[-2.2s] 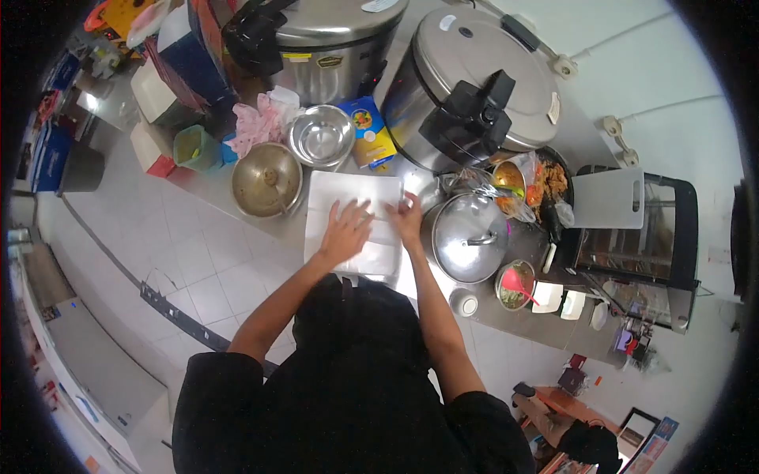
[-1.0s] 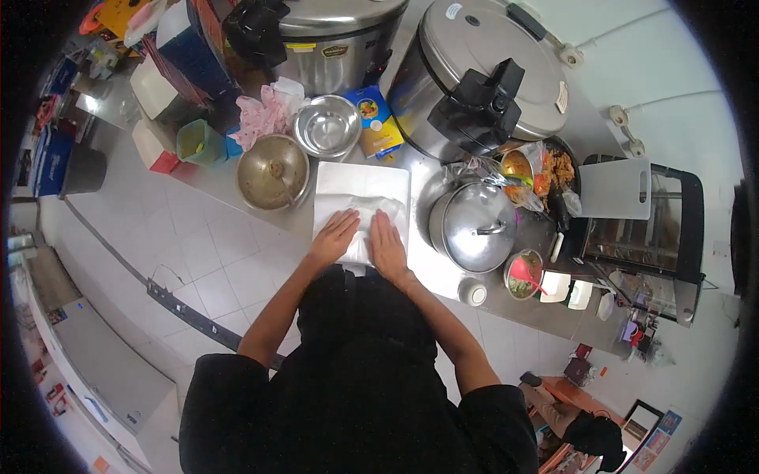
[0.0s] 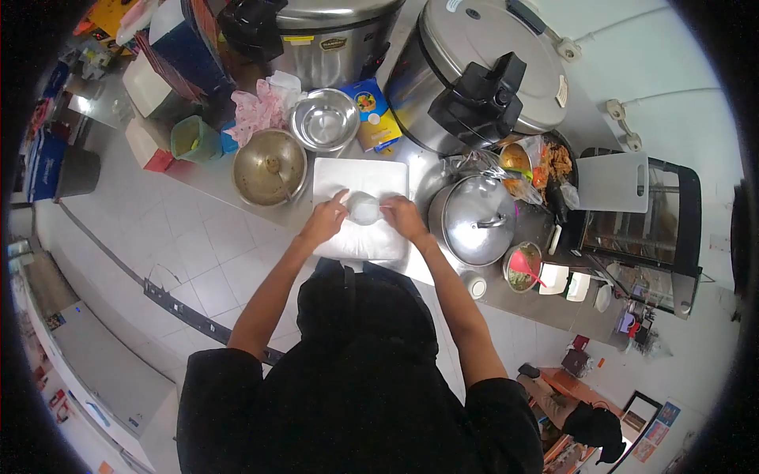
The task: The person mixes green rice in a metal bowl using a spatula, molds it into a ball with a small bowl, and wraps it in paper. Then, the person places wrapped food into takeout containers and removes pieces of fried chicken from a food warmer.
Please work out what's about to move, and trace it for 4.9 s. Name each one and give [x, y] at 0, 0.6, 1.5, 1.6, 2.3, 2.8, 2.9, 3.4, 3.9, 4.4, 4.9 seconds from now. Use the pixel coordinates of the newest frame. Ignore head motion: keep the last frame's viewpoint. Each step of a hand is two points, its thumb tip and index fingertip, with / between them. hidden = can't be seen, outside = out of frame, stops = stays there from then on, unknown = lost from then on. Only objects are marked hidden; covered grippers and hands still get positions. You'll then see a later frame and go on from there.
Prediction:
paper-wrapped rice ball: [364, 210] [362, 227] [518, 306] [525, 318] [549, 271] [552, 275] [552, 275] hidden hidden hidden hidden
small white bowl: [474, 286] [474, 286] hidden hidden [489, 289] [365, 251] [342, 231] [332, 220] [354, 264] [225, 227] [187, 183]
metal bowl of green rice: [523, 267] [523, 267] [523, 267] [523, 267] [523, 267] [523, 267] [523, 266] [507, 293] [401, 252] [222, 222] [188, 179]
red rice spatula: [521, 264] [521, 264] [521, 264] [521, 264] [521, 264] [521, 264] [519, 262] [506, 291] [415, 238] [218, 212] [193, 167]
left hand: [344, 211]/[349, 193] [352, 232]/[363, 216] [517, 292]/[507, 283] [529, 304]/[524, 299] [486, 300]/[494, 275] [370, 243]/[357, 235] [336, 219]/[330, 218] [318, 204]/[327, 206] [382, 283]/[363, 246] [166, 198]/[157, 190] [174, 188]/[171, 183]
right hand: [386, 209]/[384, 202] [380, 224]/[378, 216] [535, 324]/[546, 291] [538, 334]/[548, 301] [544, 266]/[558, 266] [539, 287]/[527, 291] [524, 281]/[514, 281] [497, 309]/[493, 309] [415, 278]/[411, 280] [243, 227]/[244, 233] [222, 202]/[241, 188]

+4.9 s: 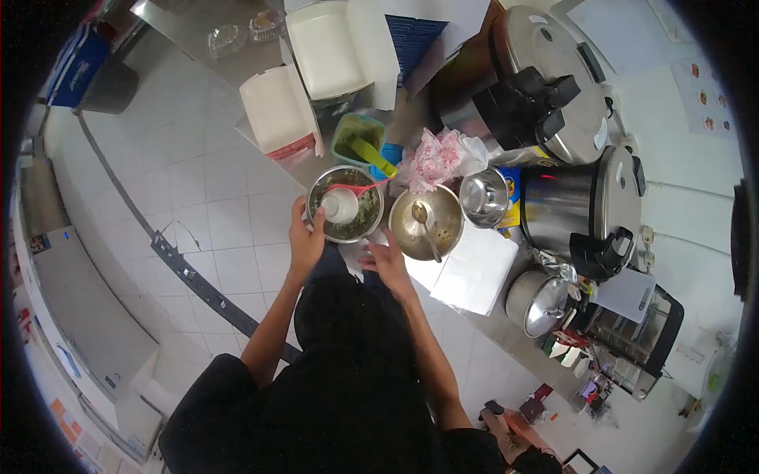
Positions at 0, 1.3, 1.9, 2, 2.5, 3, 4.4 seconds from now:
small white bowl: [339, 206] [334, 205] [334, 208] [333, 207] [335, 211] [352, 184] [372, 184]
metal bowl of green rice: [345, 204] [345, 203] [345, 206] [345, 205] [344, 206] [362, 180] [371, 177]
red rice spatula: [351, 190] [364, 193] [362, 193] [365, 193] [363, 192] [378, 167] hidden
blue plastic lid: [387, 160] [423, 126] [342, 133] [341, 132] [372, 137] [404, 112] [415, 114]
green plastic container: [358, 140] [358, 140] [356, 151] [355, 149] [374, 155] [401, 131] hidden
left hand: [321, 206]/[306, 191] [310, 211]/[311, 203] [309, 213]/[306, 205] [313, 212]/[312, 203] [315, 208]/[318, 207] [328, 182]/[336, 182] [395, 249]/[392, 239]
right hand: [371, 241]/[384, 225] [415, 128]/[441, 96] [336, 150]/[346, 102] [339, 150]/[350, 102] [363, 154]/[378, 109] [386, 124]/[412, 88] [476, 368]/[484, 356]

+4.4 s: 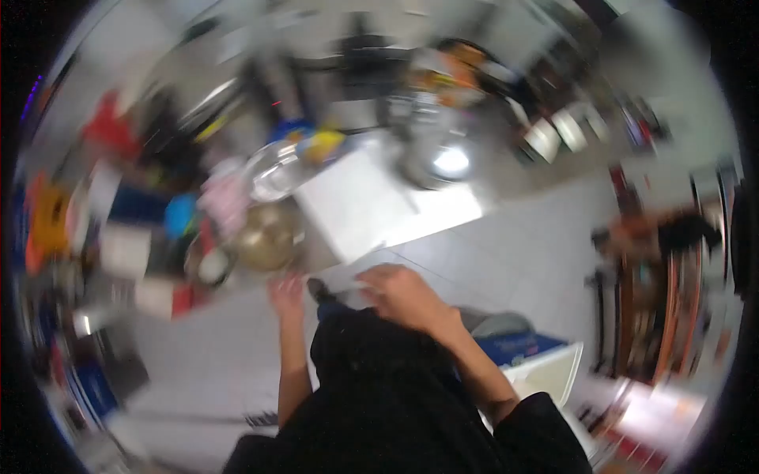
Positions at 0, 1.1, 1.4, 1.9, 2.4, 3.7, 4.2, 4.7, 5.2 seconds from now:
paper-wrapped rice ball: hidden [541, 142] [536, 145] [546, 162] [570, 146] stops
paper takeout box: [542, 140] [583, 118] [577, 122] [580, 155] [590, 139] [579, 140] stops
paper takeout box: [569, 130] [569, 130] [574, 130] [573, 140] [589, 135] hidden [591, 138] stops
paper-wrapped rice ball: hidden [595, 121] [581, 130] hidden hidden hidden hidden hidden [590, 142]
left hand: [275, 275]/[278, 269] [551, 148]/[532, 150] [541, 153]/[521, 147] [555, 166]/[535, 158] [579, 152]/[558, 144] [577, 137]/[573, 129] [602, 143]/[599, 141] [602, 108]/[592, 89] [598, 102]/[595, 89]
right hand: [367, 293]/[360, 276] [586, 135]/[585, 132] [576, 133]/[579, 125] [568, 148]/[567, 138] [592, 138]/[593, 132] [570, 124]/[556, 117] [580, 110]/[564, 120] [600, 122]/[585, 124] [611, 132]/[608, 130]

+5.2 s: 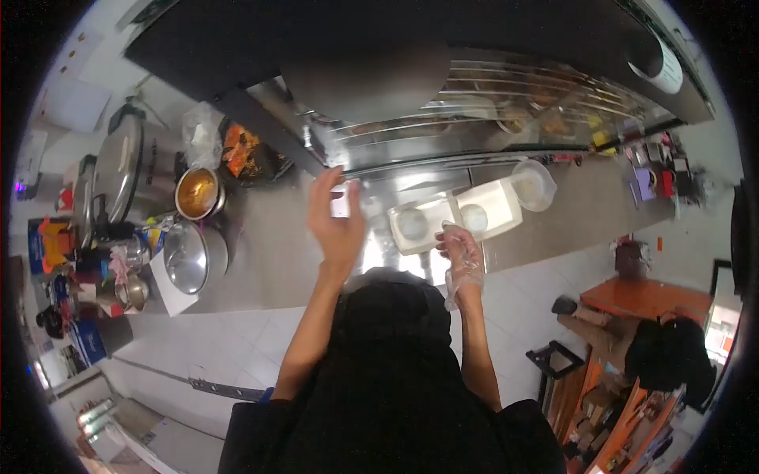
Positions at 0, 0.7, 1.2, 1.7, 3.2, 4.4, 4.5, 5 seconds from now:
sliding glass warmer door: [415, 124] [491, 111] [530, 120] [539, 116] [568, 119] stops
left hand: [358, 188]/[337, 163] [402, 181]/[377, 144] [361, 295]/[359, 284] [352, 299]/[348, 290] [339, 361]/[333, 357] [329, 354]/[323, 348] [330, 354]/[324, 348] [315, 348]/[307, 342]
right hand: [447, 234]/[445, 226] [418, 209]/[418, 197] [436, 156]/[439, 138] [413, 151]/[457, 118] unknown

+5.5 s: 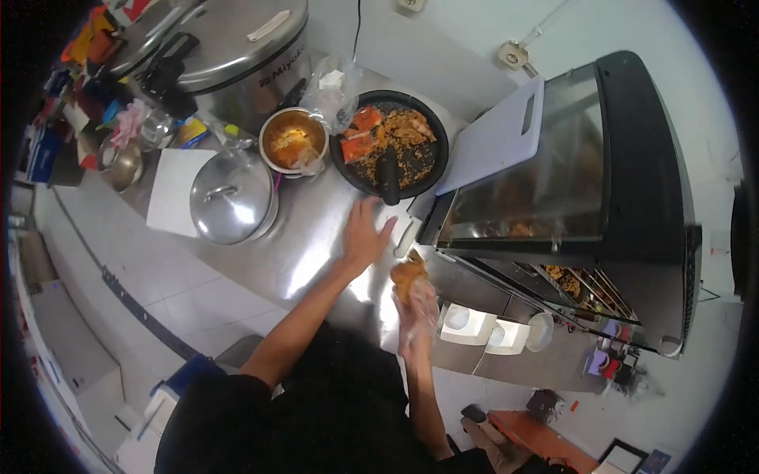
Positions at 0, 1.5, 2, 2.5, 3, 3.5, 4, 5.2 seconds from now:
fried chicken piece: [409, 277] [390, 139] [390, 139] [406, 153] [396, 164] [457, 344] [497, 330] [486, 327]
black stone pestle: [389, 175] [421, 131] [376, 167] [375, 180] stops
left hand: [393, 216]/[376, 196] [265, 292]/[263, 290] [270, 288]/[268, 286] [272, 283]/[270, 281] [273, 290]/[271, 289] [293, 312]/[291, 311] [355, 340]/[353, 338] [365, 355]/[362, 352]
right hand: [415, 291]/[424, 278] [404, 113]/[431, 124] [361, 164]/[389, 160] [393, 155]/[410, 142] [433, 159]/[406, 146] [455, 338]/[457, 323] [492, 322]/[494, 314] [478, 321]/[483, 319]

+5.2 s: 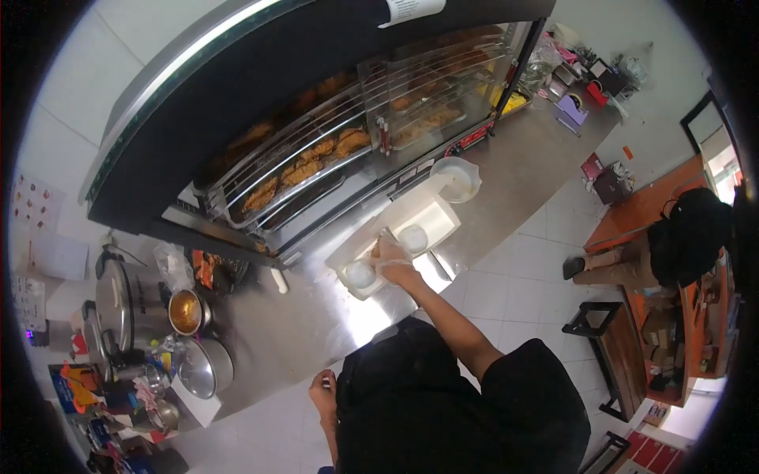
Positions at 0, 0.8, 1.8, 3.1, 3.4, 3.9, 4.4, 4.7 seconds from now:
fried chicken piece: hidden hidden hidden [296, 177] [302, 178] [266, 273] [205, 271] [205, 258]
left hand: [331, 370]/[330, 370] [330, 383]/[330, 382] [322, 389]/[320, 388] [308, 380]/[307, 379] [303, 377]/[302, 376] [292, 372]/[291, 372] [268, 380]/[267, 378] [270, 396]/[271, 395]
right hand: [373, 254]/[380, 245] [374, 252]/[369, 249] [272, 170]/[278, 153] [281, 180]/[290, 160] [307, 171]/[316, 152] [266, 282]/[269, 244] [203, 273]/[202, 257] [204, 278]/[204, 261]

